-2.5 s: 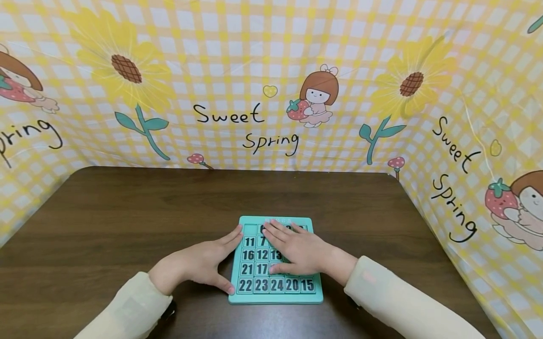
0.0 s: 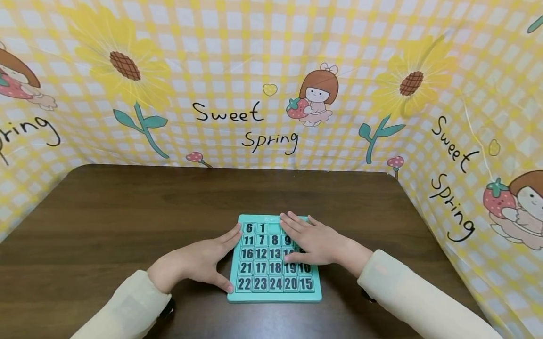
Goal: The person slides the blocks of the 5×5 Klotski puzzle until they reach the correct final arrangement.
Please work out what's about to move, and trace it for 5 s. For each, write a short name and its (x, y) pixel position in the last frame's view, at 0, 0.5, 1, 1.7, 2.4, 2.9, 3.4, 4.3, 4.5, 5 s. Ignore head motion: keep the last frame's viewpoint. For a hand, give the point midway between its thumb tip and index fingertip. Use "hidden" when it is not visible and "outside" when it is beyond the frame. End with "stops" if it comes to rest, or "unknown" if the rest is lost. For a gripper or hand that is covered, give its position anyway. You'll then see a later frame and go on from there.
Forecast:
number 2 tile: hidden (286, 229) (281, 229) (275, 228) stops
number 4 tile: hidden hidden hidden (301, 240) hidden hidden (301, 228) stops
number 5 tile: hidden hidden hidden (303, 253) (303, 253) (303, 253) (303, 253) (302, 244) stops

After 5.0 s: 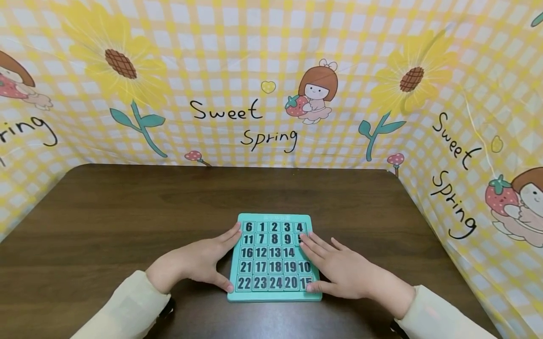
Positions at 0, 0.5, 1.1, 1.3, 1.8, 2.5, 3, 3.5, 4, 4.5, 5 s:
number 10 tile: (305, 266) (305, 266) (302, 253) stops
number 15 tile: (306, 282) (306, 282) (306, 282) (306, 282) (307, 283) (305, 268) stops
number 20 tile: (291, 282) (291, 282) (291, 282) (291, 282) (291, 282) (291, 282) (291, 283) (303, 283) (305, 283) (306, 282) hidden
number 24 tile: (276, 282) (276, 282) (276, 282) (276, 282) (276, 282) (276, 282) (276, 282) (276, 282) (276, 282) (276, 284) (289, 284)
right hand: (292, 263) (296, 287) (295, 269) (296, 271) (302, 302) (298, 286) (286, 304) (293, 304) (295, 304) (267, 307) (281, 308)

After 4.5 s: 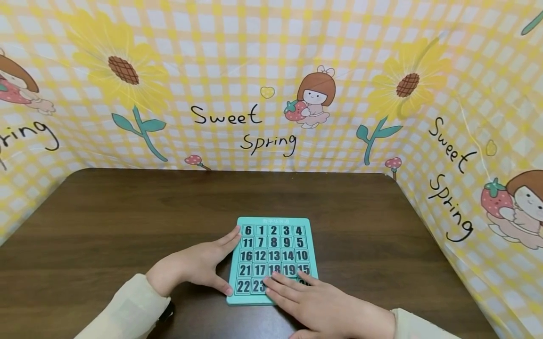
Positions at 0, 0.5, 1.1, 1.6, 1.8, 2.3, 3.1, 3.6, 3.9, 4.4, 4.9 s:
number 24 tile: (275, 286) (289, 286) hidden hidden hidden hidden hidden hidden hidden hidden hidden
number 23 tile: (259, 286) (259, 286) (260, 286) (269, 286) (275, 286) hidden hidden hidden hidden hidden hidden
number 22 tile: (243, 287) (243, 287) (243, 287) (243, 287) (243, 287) (244, 287) (260, 287) stops
number 21 tile: (245, 271) (245, 271) (245, 271) (245, 271) (245, 271) (245, 271) (245, 271) (245, 271) (245, 271) (244, 282) (244, 286)
right hand: (266, 310) (280, 311) (257, 310) (262, 310) (269, 310) (253, 311) (261, 308) (254, 297) (243, 291) (243, 307) (242, 305)

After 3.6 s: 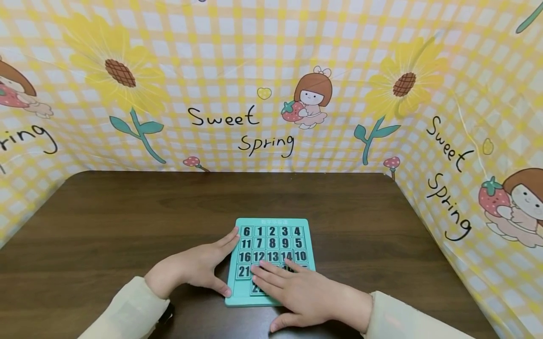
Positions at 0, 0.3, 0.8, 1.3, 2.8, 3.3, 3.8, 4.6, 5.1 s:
number 21 tile: (243, 272) (244, 272) (243, 283) (242, 287) stops
number 11 tile: (246, 244) (246, 244) (246, 244) (246, 244) (246, 244) (245, 247) (244, 258) stops
right hand: (252, 298) (241, 293) (241, 308) (241, 306) (243, 276) (238, 271) (238, 287) (240, 252) (239, 261)

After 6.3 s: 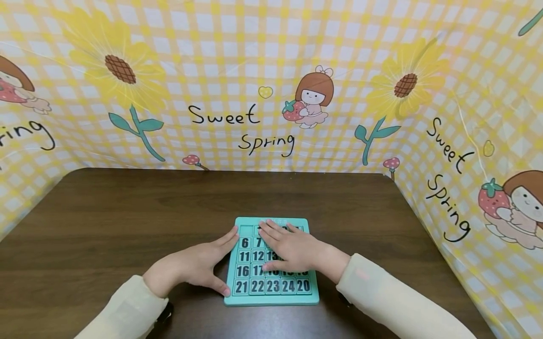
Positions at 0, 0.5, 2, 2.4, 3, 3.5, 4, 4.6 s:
number 3 tile: hidden hidden hidden (284, 230) (277, 230) (272, 231) stops

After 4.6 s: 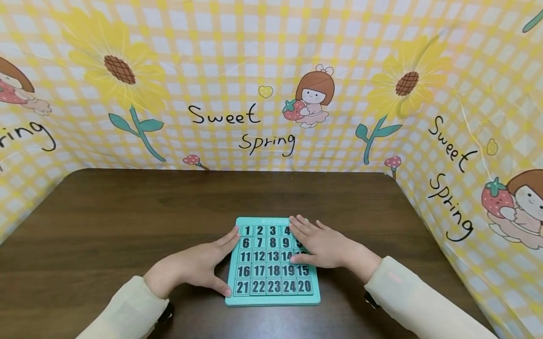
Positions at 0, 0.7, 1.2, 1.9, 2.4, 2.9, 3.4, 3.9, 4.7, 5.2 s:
number 5 tile: (300, 244) (300, 242) (299, 237) (298, 231) stops
number 10 tile: (301, 256) (301, 256) (301, 256) (302, 256) (301, 252) (300, 248) stops
number 15 tile: (303, 271) (303, 271) (303, 271) (303, 271) (303, 271) (303, 271) (304, 271) (301, 260) stops

